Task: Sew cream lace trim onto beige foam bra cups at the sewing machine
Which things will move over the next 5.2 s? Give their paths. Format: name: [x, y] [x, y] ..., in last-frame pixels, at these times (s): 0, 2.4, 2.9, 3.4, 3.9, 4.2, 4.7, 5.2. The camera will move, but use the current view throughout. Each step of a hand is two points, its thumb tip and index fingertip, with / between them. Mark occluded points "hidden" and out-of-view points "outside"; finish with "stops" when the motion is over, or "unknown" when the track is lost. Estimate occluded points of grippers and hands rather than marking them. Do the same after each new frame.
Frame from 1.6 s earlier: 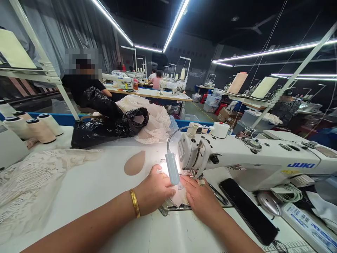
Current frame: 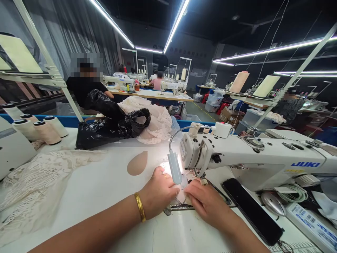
beige foam bra cup with lace: [180, 190] [166, 167] stops
cream lace piece: hidden [104, 235] outside [95, 252] [73, 237] [59, 229] [114, 231] [157, 232]
bunch of sheer cream lace pieces: [40, 190] [40, 190] [40, 190] [96, 173] [70, 174] [68, 196] [108, 166] [108, 166]
left hand: [167, 194]/[171, 197] [48, 166]/[51, 171] outside [70, 169]/[68, 162] [8, 145]/[39, 154] [47, 197]/[69, 205] [115, 190]/[114, 202] [132, 235]/[142, 203]
right hand: [193, 193]/[186, 197] [115, 248]/[110, 242] [131, 219]/[128, 210] unknown

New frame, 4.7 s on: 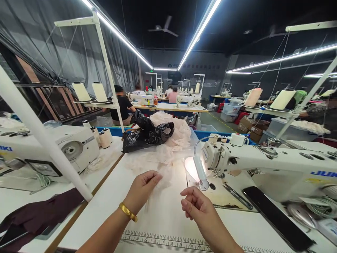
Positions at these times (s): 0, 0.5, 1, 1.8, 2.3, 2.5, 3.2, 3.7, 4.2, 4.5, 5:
beige foam bra cup: [165, 168] [165, 168] [165, 168] [165, 168] [165, 168] [165, 168] [165, 168] [165, 168] [165, 168] [169, 164] [174, 165]
cream lace piece: [168, 195] [193, 203] [184, 206] [195, 225] [182, 216] [185, 217] [185, 218] [183, 212] [184, 213] [183, 215] [184, 212]
bunch of sheer cream lace pieces: [150, 162] [150, 162] [150, 162] [150, 162] [150, 162] [150, 162] [150, 162] [144, 164] [140, 165] stops
left hand: [163, 174]/[160, 184] [177, 202]/[177, 189] [178, 197]/[177, 198] [185, 231]/[182, 206] [183, 198]/[180, 197] [188, 201]/[183, 200] [185, 198]/[178, 204] [140, 172]/[145, 170] [169, 168]/[171, 162] [172, 169]/[171, 163] [170, 164]/[168, 166]
right hand: [182, 196]/[181, 196] [198, 199]/[193, 189] [203, 207]/[199, 199] [191, 211]/[193, 210] [198, 204]/[200, 211] [202, 195]/[198, 202] [202, 192]/[200, 205] [197, 189]/[198, 203] [199, 190]/[200, 202] [199, 191]/[200, 203] [205, 189]/[202, 197]

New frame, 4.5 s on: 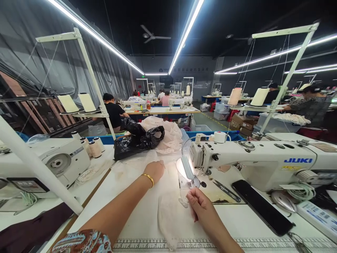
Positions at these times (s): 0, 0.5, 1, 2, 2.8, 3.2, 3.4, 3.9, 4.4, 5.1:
beige foam bra cup: [161, 167] [174, 171] [183, 214] [154, 235] [182, 182] [186, 175] [187, 175] [187, 176] [187, 176] [190, 171]
cream lace piece: [173, 216] [174, 213] [180, 220] [172, 238] [185, 199] [183, 202] [184, 202] [183, 204] [184, 205] [187, 194]
left hand: [165, 172]/[163, 166] [161, 168]/[158, 170] [172, 212]/[166, 212] [173, 222]/[179, 180] [178, 196]/[182, 200] [176, 190]/[180, 196] [178, 188]/[182, 195] [185, 189]/[186, 195] [187, 190]/[189, 194] [190, 182]/[191, 186]
right hand: [187, 191]/[190, 203] [192, 187]/[192, 196] [197, 198]/[193, 197] [182, 218]/[168, 202] [192, 194]/[188, 201] [197, 190]/[190, 194] [199, 190]/[193, 196] [198, 193]/[193, 199] [197, 193]/[194, 198] [200, 188]/[195, 188]

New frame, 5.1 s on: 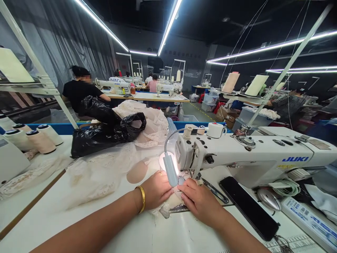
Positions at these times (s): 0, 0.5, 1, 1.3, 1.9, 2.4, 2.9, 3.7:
beige foam bra cup: [173, 197] [173, 196] [173, 196] [173, 197] [167, 207] outside outside [166, 238]
cream lace piece: [168, 203] [169, 202] [170, 202] [169, 202] [147, 209] outside [153, 252] [162, 233]
right hand: [185, 193]/[178, 192] [185, 192]/[179, 192] [187, 194]/[179, 196] [185, 193]/[178, 194] [166, 211]/[170, 188] [173, 237]/[166, 210] outside/[181, 204] outside/[187, 201]

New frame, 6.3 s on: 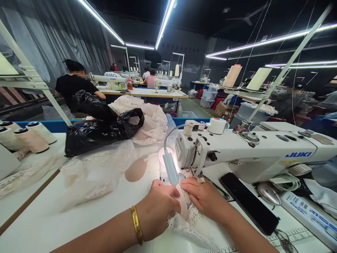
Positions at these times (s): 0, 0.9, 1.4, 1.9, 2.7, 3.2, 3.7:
beige foam bra cup: [181, 202] [179, 195] [177, 189] [177, 188] [179, 191] [178, 193] [176, 189]
cream lace piece: [189, 226] [182, 209] [180, 195] [180, 195] [184, 196] [179, 199] [177, 193]
right hand: [192, 191]/[180, 190] [193, 192]/[189, 203] [197, 184]/[187, 182] [197, 183]/[190, 183] [201, 184]/[192, 191] [186, 192]/[179, 185] [186, 189]/[179, 180]

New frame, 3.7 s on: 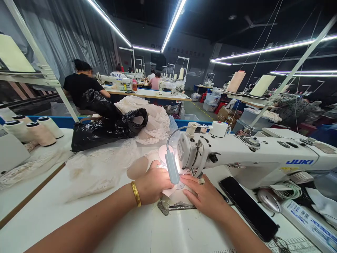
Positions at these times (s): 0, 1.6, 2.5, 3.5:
beige foam bra cup: [176, 189] [175, 190] [173, 181] hidden
cream lace piece: [176, 193] [174, 193] [174, 185] hidden
left hand: [161, 188]/[165, 191] [164, 191]/[170, 190] [168, 190]/[168, 193] [140, 156]/[137, 159]
right hand: [186, 189]/[179, 180] [190, 187]/[185, 184] [185, 189]/[179, 188] [187, 187]/[181, 186]

